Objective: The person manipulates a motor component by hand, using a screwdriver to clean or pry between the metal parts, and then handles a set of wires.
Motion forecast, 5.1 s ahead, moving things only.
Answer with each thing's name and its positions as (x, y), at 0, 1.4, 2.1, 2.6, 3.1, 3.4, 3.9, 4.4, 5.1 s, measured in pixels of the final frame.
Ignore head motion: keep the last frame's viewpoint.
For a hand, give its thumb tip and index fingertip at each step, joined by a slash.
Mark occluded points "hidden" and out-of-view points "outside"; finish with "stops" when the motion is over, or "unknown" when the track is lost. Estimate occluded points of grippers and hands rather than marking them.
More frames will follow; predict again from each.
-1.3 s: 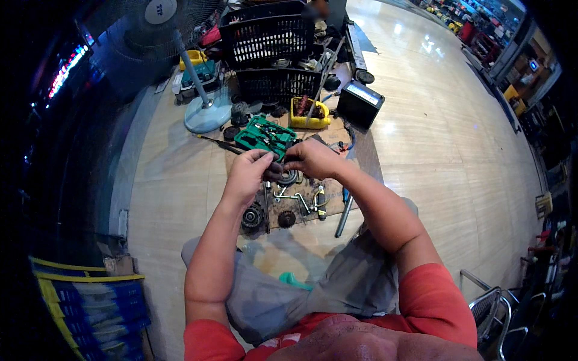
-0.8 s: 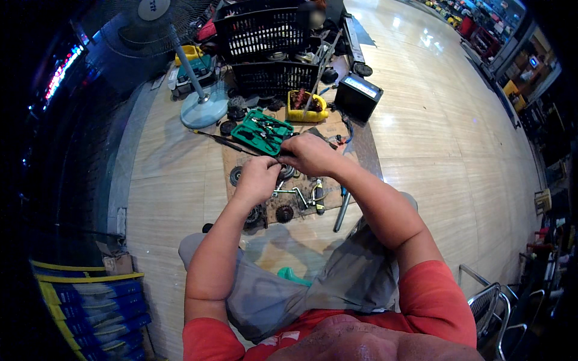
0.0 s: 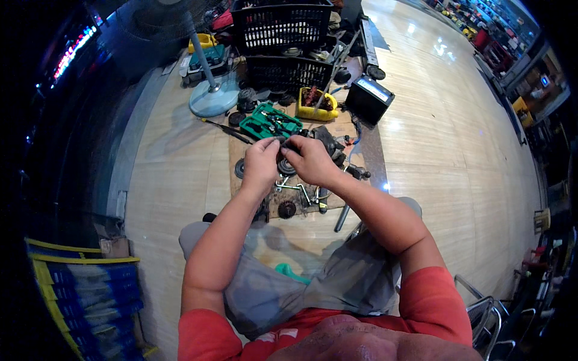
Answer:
small dark motor part with thin wire: (281, 143) (264, 130) (251, 125) (292, 157) (280, 144) (267, 133) (256, 128) (284, 147) (272, 137)
left hand: (276, 140)/(283, 139) (258, 129)/(266, 126) (247, 127)/(255, 121) (288, 160)/(294, 159) (276, 142)/(280, 140) (263, 133)/(269, 126) (253, 130)/(256, 121) (277, 149)/(288, 145) (268, 136)/(274, 129)
right hand: (285, 152)/(287, 149) (276, 154)/(278, 149) (280, 158)/(279, 155) (298, 152)/(302, 146) (286, 153)/(290, 151) (280, 161)/(282, 155) (277, 159)/(281, 155) (292, 155)/(297, 148) (284, 155)/(288, 152)

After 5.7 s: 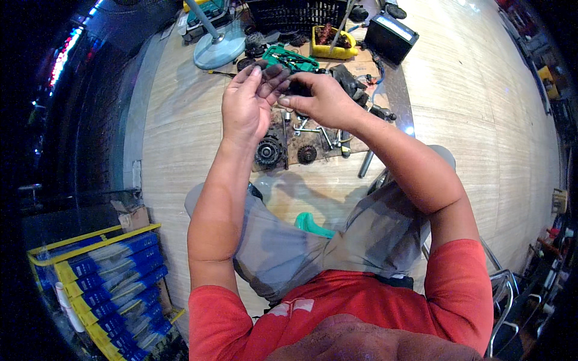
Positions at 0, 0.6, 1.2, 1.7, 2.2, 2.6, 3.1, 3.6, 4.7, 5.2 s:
small dark motor part with thin wire: (260, 67) (279, 70) (245, 65) (271, 73) (296, 96) (284, 84) (266, 68) (252, 66) (293, 90) (264, 70)
left hand: (255, 69)/(266, 62) (274, 73)/(285, 66) (243, 67)/(252, 60) (263, 76)/(278, 72) (295, 97)/(300, 96) (279, 83)/(286, 80) (261, 71)/(270, 66) (245, 71)/(253, 64) (290, 91)/(298, 91) (259, 73)/(269, 66)
right hand: (282, 102)/(286, 87) (287, 90)/(288, 72) (285, 103)/(282, 106) (296, 105)/(295, 100) (299, 89)/(306, 84) (296, 89)/(299, 86) (286, 104)/(285, 99) (280, 108)/(280, 108) (299, 89)/(304, 86) (289, 105)/(292, 101)

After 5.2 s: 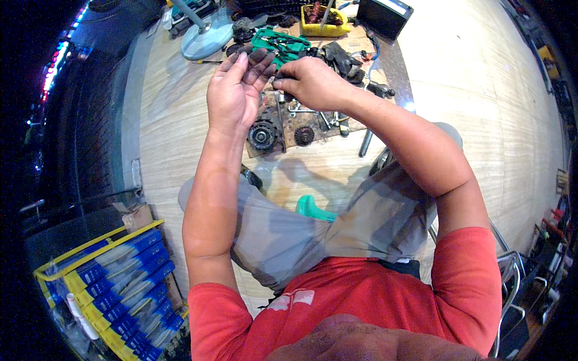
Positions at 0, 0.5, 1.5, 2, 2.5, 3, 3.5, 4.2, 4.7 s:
small dark motor part with thin wire: (246, 52) (228, 51) (230, 48) (245, 53) (256, 56) (273, 63) (275, 64) (224, 55) (289, 81)
left hand: (241, 56)/(251, 48) (223, 57)/(232, 46) (224, 54)/(235, 42) (240, 59)/(249, 47) (249, 60)/(259, 51) (267, 67)/(276, 58) (268, 67)/(280, 60) (220, 58)/(231, 51) (283, 85)/(294, 83)
right hand: (276, 86)/(279, 82) (279, 85)/(278, 79) (316, 103)/(300, 69) (263, 82)/(263, 72) (265, 81)/(266, 72) (270, 84)/(263, 64) (272, 84)/(265, 59) (274, 83)/(277, 82) (297, 81)/(300, 75)

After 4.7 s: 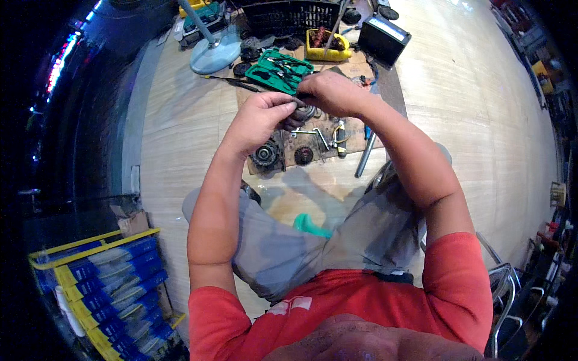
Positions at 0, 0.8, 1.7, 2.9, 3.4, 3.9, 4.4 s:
small dark motor part with thin wire: (297, 102) (274, 82) (237, 67) (301, 107) (275, 85) (268, 84) (240, 74)
left hand: (292, 105)/(302, 104) (269, 84)/(278, 78) (230, 73)/(241, 66) (298, 113)/(300, 111) (270, 87)/(276, 81) (264, 85)/(267, 75) (237, 78)/(244, 68)
right hand: (304, 102)/(307, 97) (287, 101)/(290, 97) (294, 110)/(293, 110) (308, 101)/(312, 93) (286, 107)/(289, 101) (279, 108)/(282, 101) (275, 106)/(280, 104)

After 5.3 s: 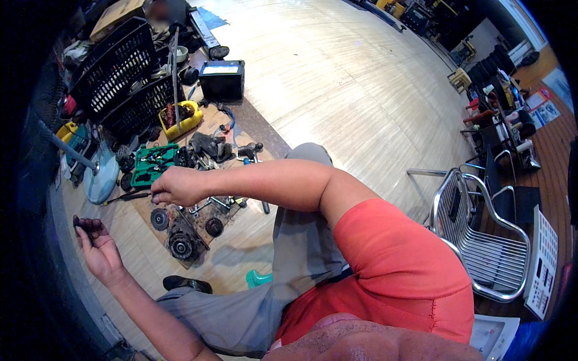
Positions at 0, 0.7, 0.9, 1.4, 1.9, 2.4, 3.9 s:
small dark motor part with thin wire: (77, 226) (80, 228) (82, 220) (118, 197) (142, 177) (139, 180) (157, 178)
left hand: (79, 229)/(78, 216) (83, 230)/(83, 220) (81, 225)/(81, 218) (117, 200)/(118, 192) (137, 183)/(138, 174) (136, 184)/(138, 175) (155, 183)/(159, 174)
right hand: (156, 204)/(162, 199) (182, 187)/(185, 182) (184, 189)/(186, 185) (181, 202)/(162, 171) (157, 193)/(147, 177) (153, 194)/(145, 185) (159, 197)/(153, 189)

